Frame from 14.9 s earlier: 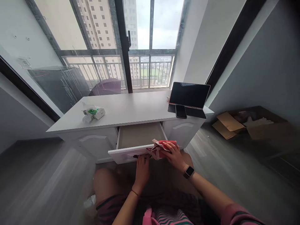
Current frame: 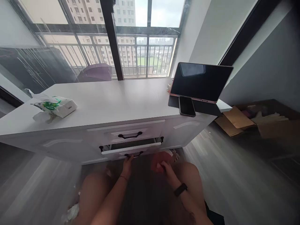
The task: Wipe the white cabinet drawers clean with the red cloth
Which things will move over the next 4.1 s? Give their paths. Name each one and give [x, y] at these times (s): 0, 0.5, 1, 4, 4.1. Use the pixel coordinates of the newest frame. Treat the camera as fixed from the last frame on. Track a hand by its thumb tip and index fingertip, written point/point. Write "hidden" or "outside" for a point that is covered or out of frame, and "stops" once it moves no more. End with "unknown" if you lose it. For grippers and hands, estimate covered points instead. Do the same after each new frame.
red cloth with white trim: [160, 162] [154, 161] [147, 181] [181, 185] [185, 183]
white drawer with black handle: [130, 134] [130, 134] [130, 134] [130, 145] [130, 149]
left hand: [134, 155]/[132, 155] [133, 146]/[132, 148] [140, 176]/[141, 171] [129, 151]/[126, 156] [129, 155]/[126, 160]
right hand: [161, 162]/[161, 164] [154, 163]/[154, 161] [151, 186]/[147, 178] [181, 185]/[176, 185] [187, 184]/[182, 181]

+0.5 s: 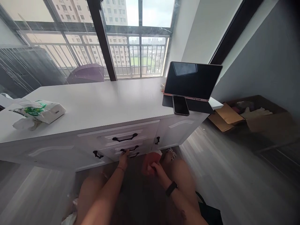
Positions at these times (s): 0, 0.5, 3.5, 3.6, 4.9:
red cloth with white trim: [151, 162] [145, 184] [178, 186] [182, 184] [136, 168]
white drawer with black handle: [124, 137] [124, 137] [126, 148] [126, 152] hidden
left hand: [130, 149]/[128, 151] [138, 180]/[139, 174] [125, 155]/[121, 160] [125, 159]/[122, 164] unknown
right hand: [151, 165]/[151, 162] [149, 189]/[144, 181] [178, 187]/[173, 186] [184, 185]/[179, 182] [144, 167]/[142, 167]

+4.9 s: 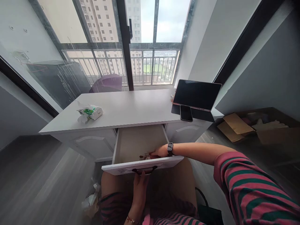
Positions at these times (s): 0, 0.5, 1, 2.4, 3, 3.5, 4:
red cloth with white trim: [150, 156] [144, 131] [134, 144] [123, 158] [128, 141] [122, 148] [148, 147]
white drawer with black handle: hidden [144, 166] [143, 167] [143, 167] [142, 158] [143, 154] [142, 154]
right hand: [156, 156]/[154, 156] [150, 136]/[146, 132] [140, 146]/[135, 143] [131, 161]/[124, 160] [134, 150]/[128, 142] [122, 160]/[116, 152] [149, 155]/[143, 151]

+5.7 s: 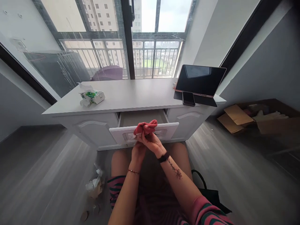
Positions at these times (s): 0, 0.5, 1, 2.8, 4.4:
red cloth with white trim: hidden [176, 130] [159, 163] [142, 173] [140, 188]
white drawer with black handle: [144, 134] [144, 134] [143, 120] stops
left hand: [143, 142]/[141, 136] [144, 138]/[142, 140] [152, 159]/[153, 154] [140, 174]/[137, 168] unknown

